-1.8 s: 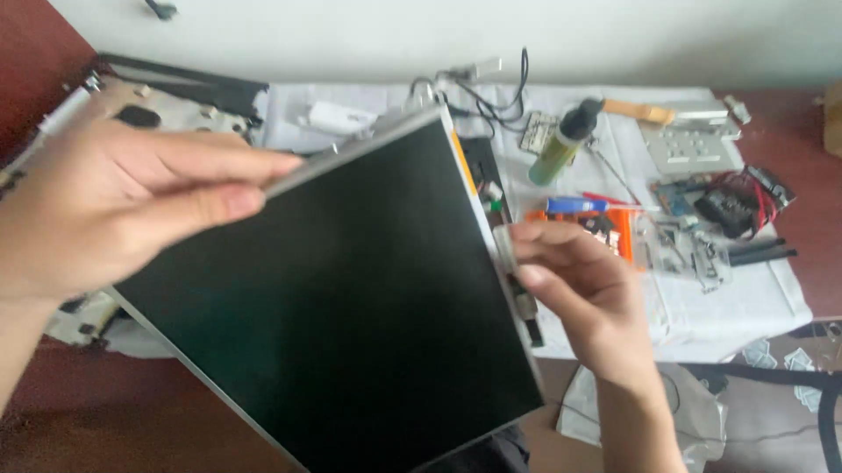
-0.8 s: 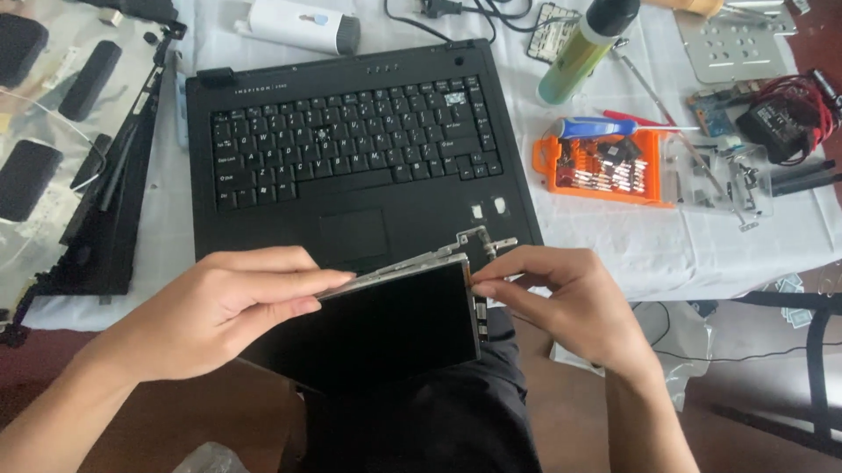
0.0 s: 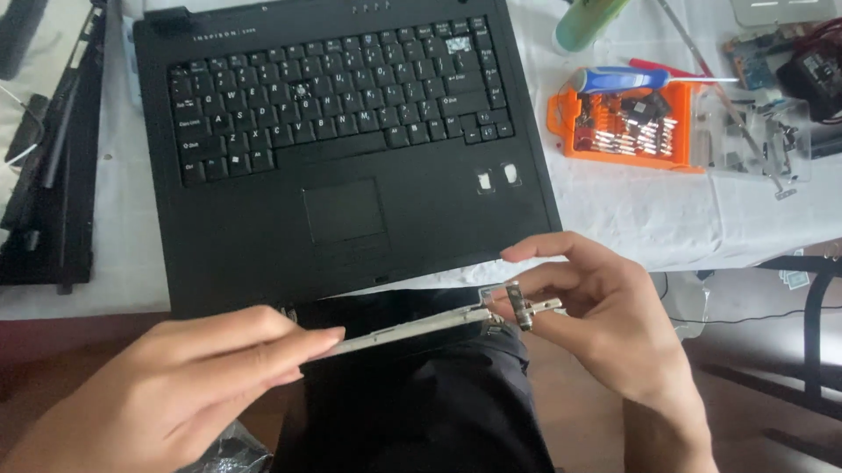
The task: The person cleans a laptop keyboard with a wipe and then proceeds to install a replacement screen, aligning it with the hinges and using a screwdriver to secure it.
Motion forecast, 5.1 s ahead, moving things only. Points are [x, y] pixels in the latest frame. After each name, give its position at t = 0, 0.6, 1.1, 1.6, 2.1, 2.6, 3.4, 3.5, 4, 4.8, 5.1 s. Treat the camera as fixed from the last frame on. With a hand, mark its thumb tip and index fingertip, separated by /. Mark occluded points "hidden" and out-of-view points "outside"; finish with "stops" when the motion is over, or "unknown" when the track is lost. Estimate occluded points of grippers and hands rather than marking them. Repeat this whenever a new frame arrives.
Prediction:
laptop LCD screen panel: [388, 344] [396, 362] [394, 339] [376, 319] [370, 320] [372, 320] [364, 316] [363, 317] [382, 302] [397, 285] [410, 284]
metal screen hinge bracket: [388, 331] [396, 353] [393, 329] [382, 267] [375, 264] [374, 267] [359, 266] [342, 269] [365, 251] [387, 247] [397, 246]
left hand: [286, 386]/[347, 330] [288, 431]/[340, 351] [295, 401]/[354, 324] [293, 318]/[345, 273] [286, 312]/[335, 269] [285, 317]/[335, 273] [281, 303]/[319, 266] [288, 300]/[321, 264] [325, 276]/[349, 243] [345, 267]/[369, 235] [357, 260]/[380, 230]
right hand: [534, 317]/[508, 261] [527, 332]/[525, 294] [535, 317]/[536, 289] [481, 291]/[493, 272] [472, 295]/[493, 273] [471, 302]/[490, 275] [476, 284]/[514, 241] [475, 274]/[491, 245] [484, 276]/[489, 254] [514, 221]/[509, 211] [521, 211]/[517, 209]

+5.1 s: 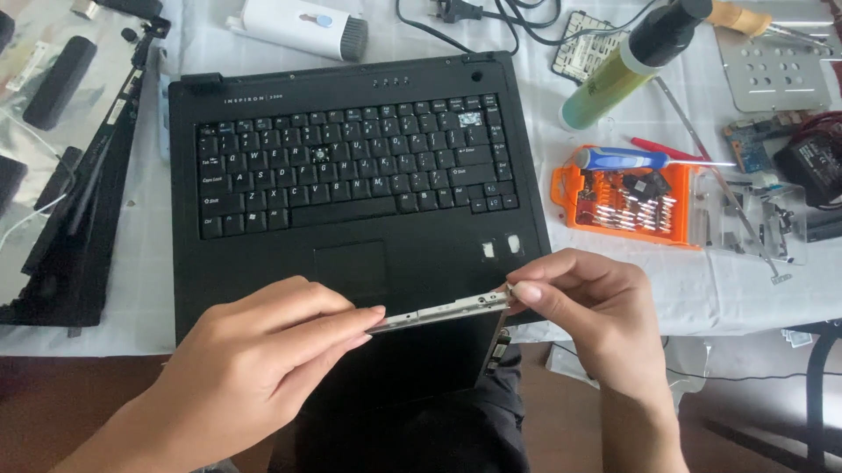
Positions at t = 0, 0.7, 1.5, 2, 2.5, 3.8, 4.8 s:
laptop LCD screen panel: [408, 360] [414, 358] [418, 364] [421, 358] [420, 356] [385, 364] [385, 364]
metal screen hinge bracket: [397, 319] [408, 321] [420, 317] [420, 314] [418, 317] [415, 296] [408, 208]
left hand: [358, 337]/[382, 310] [375, 335]/[395, 313] [375, 346]/[403, 318] [378, 332]/[405, 312] [377, 337]/[400, 313] [372, 325]/[394, 297] [409, 209]/[406, 184]
right hand: [520, 287]/[517, 284] [527, 294]/[523, 295] [625, 180]/[613, 177] [621, 173]/[611, 171] [621, 175]/[626, 205] [613, 173]/[605, 187] [491, 184]/[481, 194]

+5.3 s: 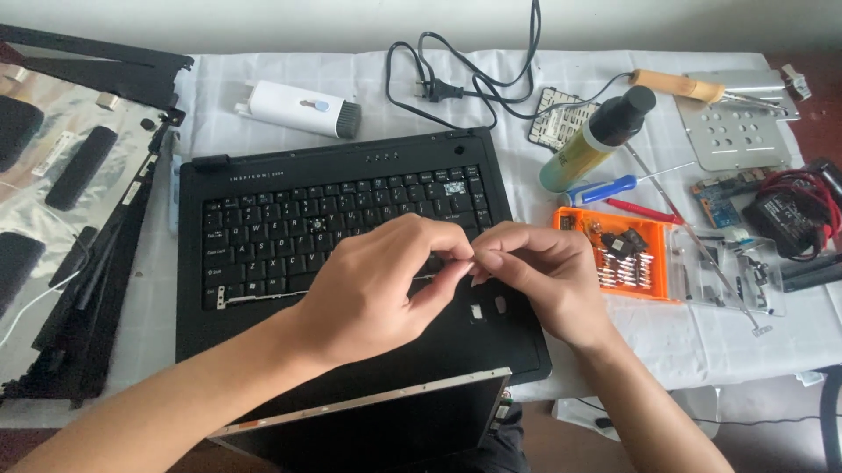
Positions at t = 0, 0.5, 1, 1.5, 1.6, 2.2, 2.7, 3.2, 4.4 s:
laptop LCD screen panel: [375, 431] [375, 431] [375, 431] [375, 431] [375, 431] [375, 431] [375, 431] [375, 431] [395, 421]
metal screen hinge bracket: [300, 294] [299, 292] [295, 295] [303, 288] [305, 287] [367, 277] [439, 340] [438, 338] [442, 372]
blue and grey screwdriver: [605, 191] [605, 191] [605, 191] [605, 191] [605, 191] [605, 191] [605, 191] [605, 191] [643, 237]
left hand: [462, 259]/[459, 257] [452, 257]/[449, 263] [440, 255]/[437, 259] [445, 253]/[451, 265] [443, 254]/[450, 268] [450, 273]/[460, 278] [428, 358]/[436, 332] [416, 349]/[434, 329] [427, 381]/[431, 365]
right hand: [484, 256]/[473, 267] [476, 263]/[468, 268] [475, 284]/[474, 266] [479, 261]/[472, 258] [480, 261]/[471, 260] [489, 260]/[477, 263] [525, 321]/[514, 315] [630, 203]/[608, 176] [592, 265]/[596, 234]

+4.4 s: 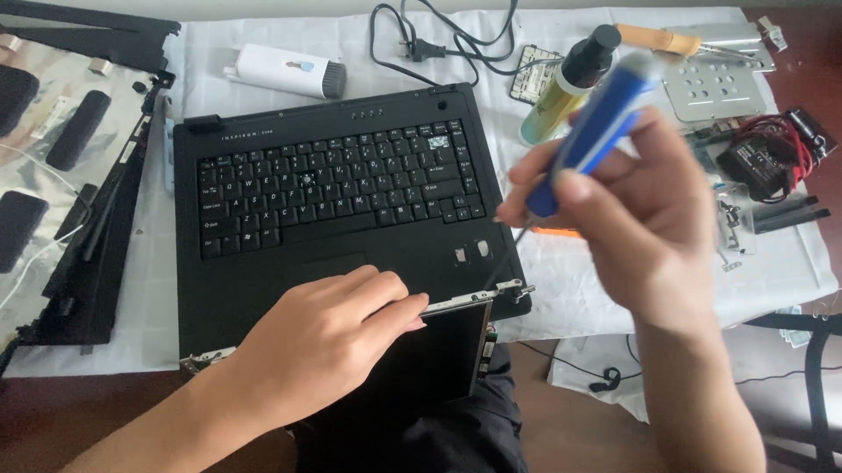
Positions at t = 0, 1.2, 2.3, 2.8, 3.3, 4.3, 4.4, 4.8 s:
metal screen hinge bracket: [428, 309] [435, 302] stops
blue and grey screwdriver: [592, 134] [538, 146] [555, 158] [544, 141] [544, 149] [536, 154] [527, 150] [524, 155]
right hand: [558, 185]/[561, 155] [518, 198]/[541, 163] [495, 217]/[509, 192] [501, 195]/[504, 168] [543, 187]/[476, 161] [534, 201]/[459, 163] [503, 224]/[459, 184] [508, 224]/[455, 177]

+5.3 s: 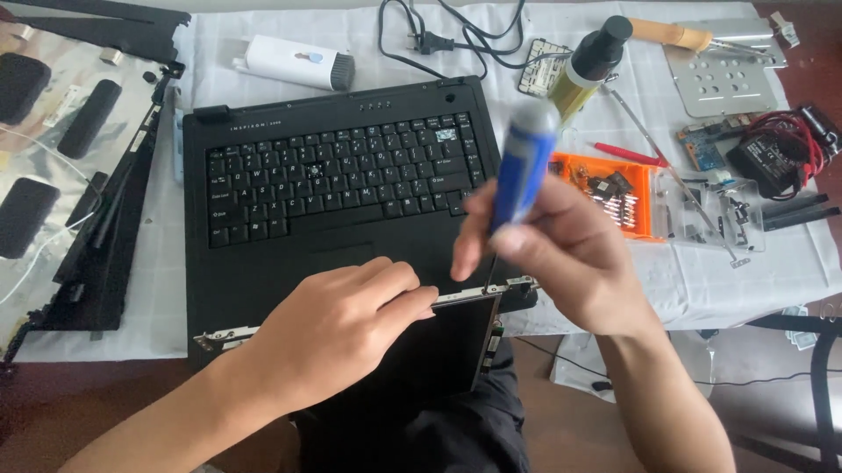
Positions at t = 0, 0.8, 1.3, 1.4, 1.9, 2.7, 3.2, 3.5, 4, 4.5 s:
laptop LCD screen panel: [395, 364] [393, 364] [392, 361] [388, 361] [386, 364] [380, 364] [380, 363] [376, 363] [381, 369] [387, 361]
metal screen hinge bracket: [439, 300] [438, 300] [437, 297] [436, 298] [429, 297] [382, 304] [385, 305] [381, 304] [311, 258] [455, 291]
blue and grey screwdriver: [522, 168] [524, 172] [576, 182] [587, 179] [584, 169] [574, 181] [528, 162] [534, 176] [520, 177] [554, 178]
left hand: [424, 309]/[424, 298] [420, 309]/[424, 298] [419, 308]/[423, 297] [421, 308]/[416, 303] [417, 311]/[425, 298] [362, 321]/[361, 322] [364, 318]/[360, 324] [362, 319]/[354, 326] [569, 221]/[551, 142] [582, 213]/[604, 74]
right hand: [502, 236]/[471, 213] [512, 242]/[461, 191] [516, 246]/[503, 259] [537, 242]/[526, 256] [520, 235]/[500, 231] [517, 248]/[467, 204] [503, 234]/[487, 242] [484, 250]/[487, 241] [482, 257]/[496, 229] [521, 291]/[506, 277]

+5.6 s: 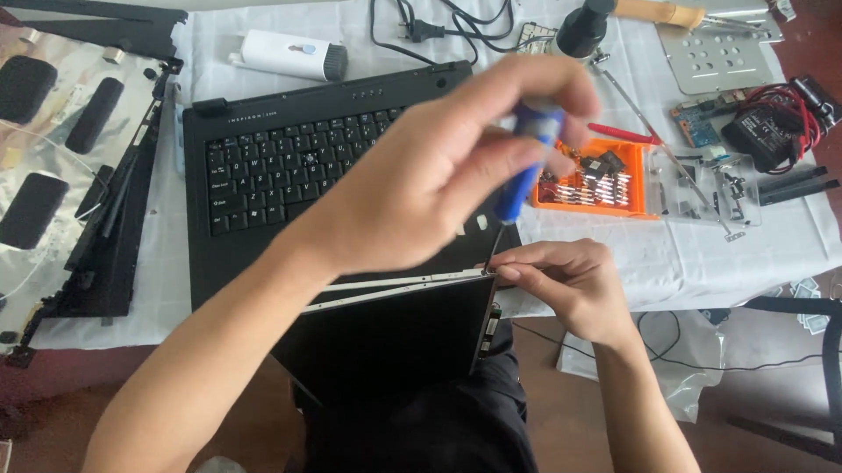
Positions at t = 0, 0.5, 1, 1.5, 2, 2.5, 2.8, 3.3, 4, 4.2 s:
laptop LCD screen panel: [382, 342] [386, 340] [385, 340] [384, 345] [384, 343] [397, 320] stops
metal screen hinge bracket: [375, 282] [377, 286] [378, 282] [373, 293] [374, 283] [393, 280] stops
blue and grey screwdriver: [526, 160] [494, 156] [493, 146] [468, 152] [513, 154] [292, 211] [253, 209] [263, 201] stops
left hand: [540, 141]/[587, 109] [524, 151]/[532, 117] [540, 168]/[543, 92] [489, 168]/[492, 120] [521, 179]/[543, 146] [308, 232]/[331, 189] [275, 219]/[289, 188] [286, 209]/[293, 182] stops
right hand: [505, 273]/[497, 262] [503, 274]/[494, 262] [504, 273]/[494, 264] [504, 277]/[495, 266] [509, 271]/[495, 262] [576, 236]/[549, 221] [587, 166]/[581, 158] [565, 152]/[558, 151] [576, 158]/[575, 176] [577, 146]/[570, 148]

